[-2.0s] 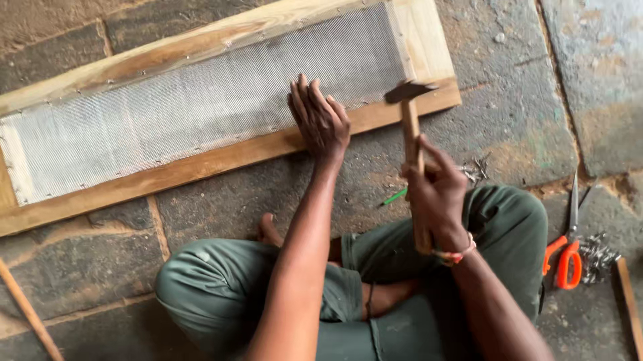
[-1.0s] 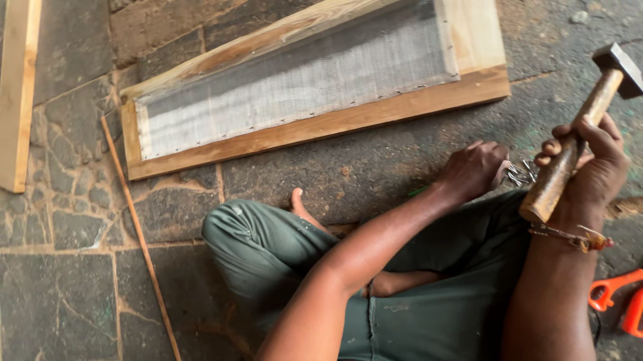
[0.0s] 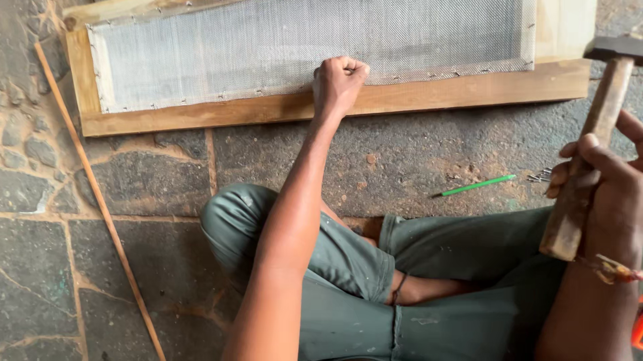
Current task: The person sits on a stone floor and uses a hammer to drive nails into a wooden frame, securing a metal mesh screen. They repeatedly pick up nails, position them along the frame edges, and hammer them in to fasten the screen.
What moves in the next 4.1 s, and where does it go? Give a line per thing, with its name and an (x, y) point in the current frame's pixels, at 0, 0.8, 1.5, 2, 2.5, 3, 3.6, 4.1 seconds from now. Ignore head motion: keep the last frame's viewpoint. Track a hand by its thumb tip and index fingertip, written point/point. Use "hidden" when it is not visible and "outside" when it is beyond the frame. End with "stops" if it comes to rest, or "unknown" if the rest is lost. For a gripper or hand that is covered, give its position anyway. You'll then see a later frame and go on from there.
wooden-handled hammer: (593, 145) (438, 53) (438, 102) (435, 114) (440, 86) (427, 115) (436, 101) (447, 88)
small metal nail: (368, 72) (367, 82) (367, 81) (368, 86) hidden hidden hidden hidden
left hand: (365, 69)/(363, 74) (357, 76)/(361, 89) (365, 82)/(359, 87) (363, 83)/(362, 86) (316, 69)/(295, 53) (317, 73)/(298, 57) (320, 76)/(303, 60) (317, 76)/(302, 61)
right hand: (584, 142)/(608, 109) (418, 43)/(412, 34) (417, 98)/(408, 81) (420, 114)/(409, 91) (422, 114)/(410, 98) (410, 120)/(399, 109) (413, 122)/(414, 100) (423, 114)/(418, 99)

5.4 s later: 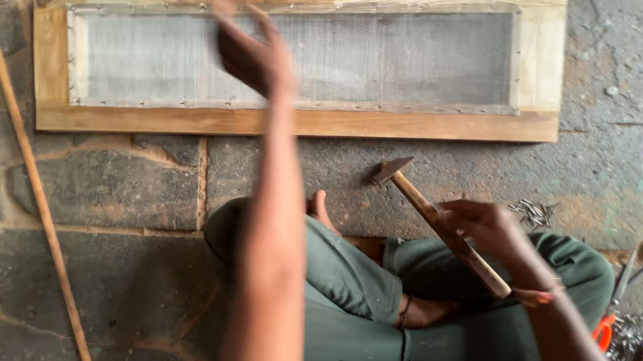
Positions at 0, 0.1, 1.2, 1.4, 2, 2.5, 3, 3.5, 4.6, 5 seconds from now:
wooden-handled hammer: (442, 227) (461, 233) (461, 233) (461, 233) (461, 233) (461, 233) (461, 233) (461, 233) (450, 226) (517, 236)
wooden frame with mesh screen: (296, 62) (296, 62) (367, 74) (403, 78) (420, 86) stops
small metal nail: hidden hidden hidden hidden hidden hidden hidden (546, 195) (456, 116) hidden
left hand: (253, 10)/(211, 12) outside/(110, 2) (119, 142)/(94, 132) (141, 144)/(120, 136) (468, 151)/(440, 114) (453, 162)/(439, 143) (457, 171)/(444, 156) (461, 183)/(454, 172) (458, 109)/(449, 114) (448, 110)/(444, 116)
right hand: (455, 212)/(451, 199) (521, 180)/(530, 170) (616, 147)/(626, 149) (611, 168)/(624, 172) (552, 206)/(567, 205) (563, 205)/(566, 203) (565, 204)/(563, 197) (548, 197)/(548, 189) (444, 229)/(452, 206) (521, 230)/(517, 211)

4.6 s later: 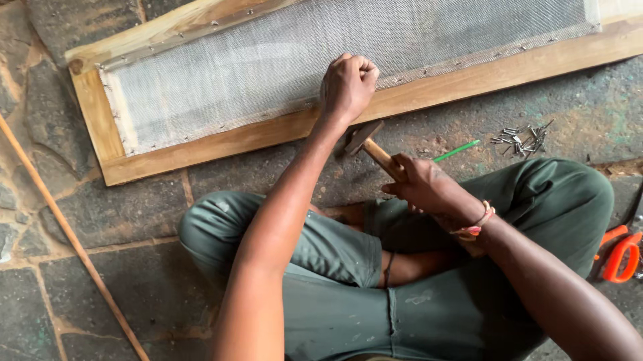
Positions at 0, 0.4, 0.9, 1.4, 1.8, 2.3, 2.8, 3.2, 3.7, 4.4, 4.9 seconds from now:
wooden-handled hammer: (414, 185) (469, 178) (488, 101) (477, 74) (480, 79) (484, 73) (494, 61) (483, 95) (470, 98) (444, 119) (448, 126)
left hand: (376, 71)/(370, 79) (374, 74)/(370, 81) (378, 77)/(374, 80) (376, 77)/(372, 86) (377, 77)/(371, 85) (379, 80)/(376, 89) (380, 82)/(377, 92) (385, 87)/(378, 86) (378, 89)/(372, 86) (331, 77)/(314, 55) (333, 80)/(317, 58)
right hand: (385, 189)/(395, 165) (436, 173)/(441, 155) (470, 97)/(472, 70) (446, 68)/(448, 39) (443, 71)/(443, 43) (440, 66)/(433, 43) (436, 53)/(429, 38) (442, 75)/(428, 59) (442, 88)/(433, 65) (423, 100)/(411, 80) (423, 107)/(416, 85)

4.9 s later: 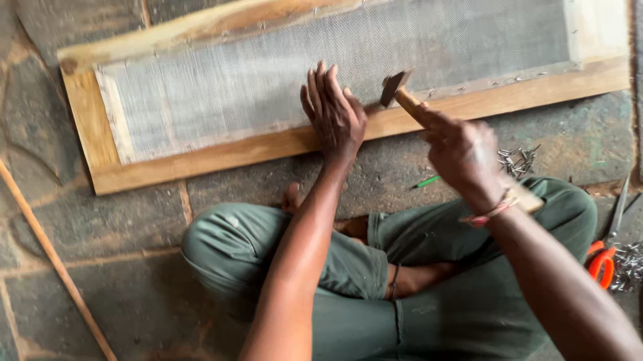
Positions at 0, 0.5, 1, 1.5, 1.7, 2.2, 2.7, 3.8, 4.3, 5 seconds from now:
wooden-handled hammer: (458, 142) (469, 129) (467, 130) (456, 133) (463, 131) (575, 70) (641, 89) hidden hidden (369, 85)
small metal nail: hidden hidden hidden hidden hidden hidden hidden hidden (245, 103) (262, 107)
left hand: (345, 90)/(331, 67) (347, 91)/(334, 66) (343, 90)/(331, 65) (342, 94)/(330, 69) (342, 92)/(330, 67) (388, 112)/(386, 92) (490, 159)/(489, 162) (322, 105)/(323, 98) (242, 99)/(241, 98) (260, 102)/(253, 109)
right hand: (438, 123)/(434, 102) (440, 104)/(440, 83) (438, 107)/(432, 90) (441, 122)/(431, 104) (446, 122)/(430, 109) (569, 81)/(572, 56) (631, 80)/outside unknown

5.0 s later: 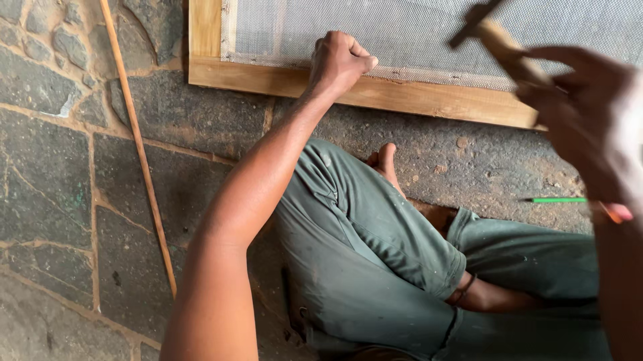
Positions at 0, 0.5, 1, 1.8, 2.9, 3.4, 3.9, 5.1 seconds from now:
wooden-handled hammer: (532, 80) (474, 65) (484, 91) (457, 116) (444, 124) (443, 125) (447, 121) (472, 204)
small metal nail: (376, 65) (377, 74) (379, 73) (382, 79) hidden hidden hidden hidden
left hand: (376, 59)/(365, 64) (375, 65)/(367, 75) (375, 71)/(368, 82) (376, 82)/(372, 85) (337, 43)/(300, 8) (341, 46)/(304, 13) (342, 42)/(306, 8) (351, 49)/(331, 7)
right hand: (519, 85)/(531, 52) (424, 54)/(424, 42) (445, 71)/(444, 51) (431, 100)/(423, 85) (427, 114)/(421, 102) (429, 116)/(428, 100) (433, 106)/(434, 91) (456, 188)/(457, 172)

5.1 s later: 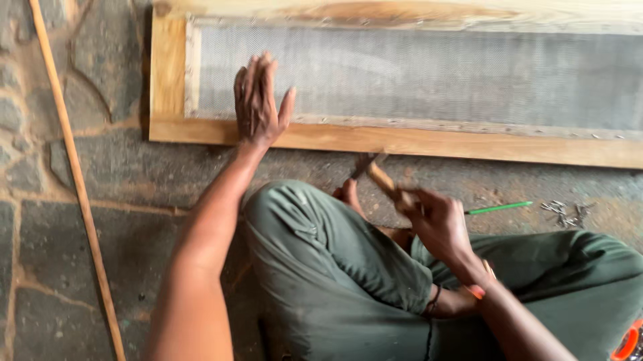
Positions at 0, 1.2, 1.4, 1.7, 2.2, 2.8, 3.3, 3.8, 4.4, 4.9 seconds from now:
wooden-handled hammer: (414, 213) (427, 245) (427, 245) (427, 245) (427, 245) (427, 245) (427, 245) (427, 245) (418, 236) (481, 206)
small metal nail: hidden hidden hidden hidden hidden hidden (541, 174) (503, 164) (403, 113) (406, 117)
left hand: (295, 92)/(273, 58) (392, 89)/(401, 67) (383, 87)/(406, 73) (384, 80)/(401, 71) (385, 76)/(395, 64) (391, 80)/(396, 65) (442, 118)/(445, 103) (503, 166)/(501, 162) (401, 109)/(397, 114) (403, 113)/(398, 119)
right hand: (400, 201)/(398, 188) (539, 194)/(553, 198) (535, 197)/(554, 202) (543, 196)/(553, 203) (561, 196)/(560, 197) (530, 192)/(546, 195) (551, 173)/(550, 168) (507, 172)/(498, 167) (411, 221)/(405, 208) (479, 196)/(466, 176)

